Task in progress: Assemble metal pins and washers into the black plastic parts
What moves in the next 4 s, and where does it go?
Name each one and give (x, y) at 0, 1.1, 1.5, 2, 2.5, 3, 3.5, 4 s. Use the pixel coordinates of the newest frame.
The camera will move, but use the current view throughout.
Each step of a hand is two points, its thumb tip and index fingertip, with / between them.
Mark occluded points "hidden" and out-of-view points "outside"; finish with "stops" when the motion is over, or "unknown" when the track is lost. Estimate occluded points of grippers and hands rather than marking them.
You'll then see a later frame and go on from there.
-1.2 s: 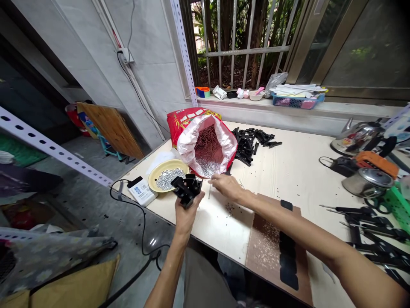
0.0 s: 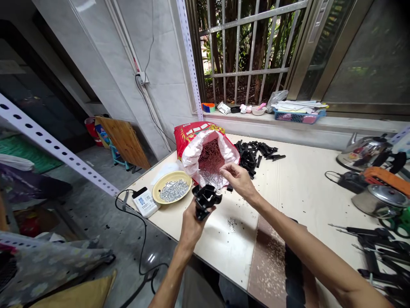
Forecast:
bunch of black plastic parts: (206, 199) (212, 196) (211, 198) (200, 189) (196, 189) (210, 188) (220, 191) (239, 189)
thin metal pin: (219, 175) (223, 189) (219, 188) hidden hidden hidden hidden hidden
left hand: (213, 207)/(208, 196) (218, 207)/(211, 193) (215, 207)/(211, 198) (211, 198)/(203, 191) (207, 195)/(200, 191) (225, 197)/(216, 191) (237, 198)/(229, 193) (247, 189)/(234, 184)
right hand: (221, 173)/(219, 173) (232, 180)/(230, 187) (222, 180)/(222, 186) (219, 176)/(220, 180) (214, 178)/(214, 176) (221, 170)/(219, 162) (235, 179)/(233, 163) (248, 183)/(238, 188)

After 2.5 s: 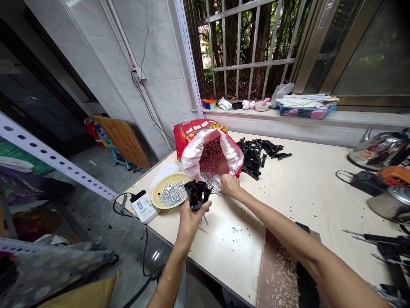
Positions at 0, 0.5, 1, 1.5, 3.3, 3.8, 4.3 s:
bunch of black plastic parts: (197, 194) (213, 195) (225, 199) (247, 197) hidden hidden hidden
black plastic part with pin: hidden hidden hidden hidden (247, 192) (278, 207) (294, 218)
left hand: (210, 201)/(202, 196) (230, 205)/(220, 196) (245, 208)/(234, 200) (256, 198)/(240, 189) (255, 201)/(253, 196) (284, 211)/(286, 200) (290, 220)/(302, 201)
right hand: (217, 180)/(217, 177) (226, 176)/(223, 166) (243, 188)/(240, 168) (257, 192)/(245, 196) unknown

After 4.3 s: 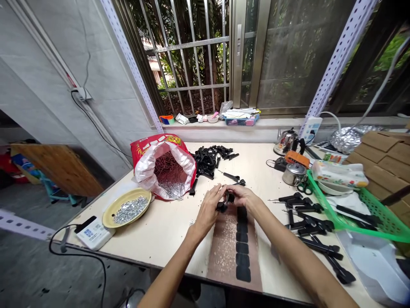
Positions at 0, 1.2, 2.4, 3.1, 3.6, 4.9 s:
black plastic part with pin: (225, 201) (235, 206) (229, 226) (237, 228) (236, 228) (266, 230)
left hand: (223, 203)/(228, 187) (189, 227)/(193, 221) (197, 222)/(199, 222) (204, 224)/(205, 223) (207, 224)/(209, 224) (232, 234)/(231, 219)

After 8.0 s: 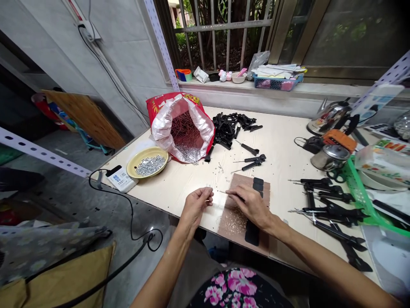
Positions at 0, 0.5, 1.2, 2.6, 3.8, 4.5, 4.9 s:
black plastic part with pin: (247, 200) (251, 199) (254, 202) (288, 201) (274, 217) (274, 218) (277, 219)
left hand: (212, 190)/(212, 192) (218, 192)/(219, 190) (224, 192)/(226, 190) (242, 230)/(247, 226) (245, 204)/(243, 201) (243, 204)/(242, 204) (244, 205)/(243, 207)
right hand: (233, 196)/(226, 194) (229, 195)/(225, 194) (233, 197)/(229, 196) (273, 194)/(269, 192) (254, 210)/(248, 206) (255, 210)/(248, 208) (255, 211)/(250, 209)

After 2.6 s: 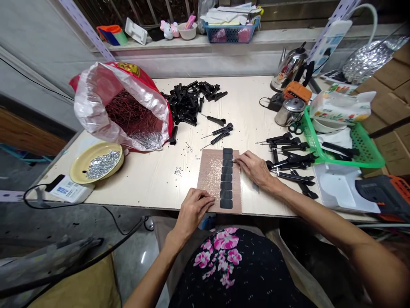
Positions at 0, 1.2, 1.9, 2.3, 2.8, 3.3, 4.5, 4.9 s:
black plastic part with pin: (252, 165) (238, 183) (239, 184) (241, 184) (240, 184) (240, 185) (250, 169) (252, 160)
left hand: (212, 204)/(217, 199) (207, 181)/(208, 177) (207, 181)/(208, 180) (208, 181)/(210, 183) (207, 180)/(208, 181) (208, 179)/(209, 181) (206, 177)/(207, 170) (206, 178)/(207, 170)
right hand: (239, 162)/(236, 161) (219, 183)/(213, 181) (220, 183)/(215, 182) (220, 183)/(216, 183) (218, 182)/(216, 181) (218, 183)/(216, 181) (233, 171)/(233, 176) (235, 165)/(235, 171)

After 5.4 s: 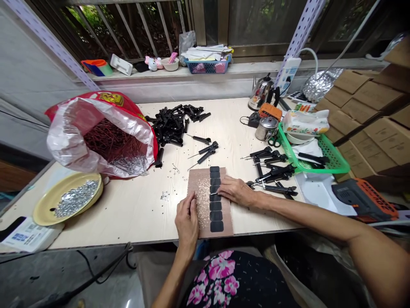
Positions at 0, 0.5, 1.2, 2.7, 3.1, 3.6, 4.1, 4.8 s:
black plastic part with pin: (207, 149) (207, 149) (199, 154) (203, 203) (211, 201) (213, 202) (214, 201) (238, 179)
left hand: (195, 203)/(196, 193) (193, 204)/(195, 194) (157, 207)/(161, 203) (170, 200)/(172, 199) (175, 200)/(178, 196) (180, 201)/(182, 198) (184, 200)/(186, 198) (196, 198)/(192, 188)
right hand: (220, 193)/(220, 195) (226, 161)/(227, 162) (193, 154)/(187, 151) (186, 202)/(183, 202) (190, 201)/(188, 200) (191, 203)/(191, 201) (193, 203)/(191, 203) (222, 190)/(221, 195)

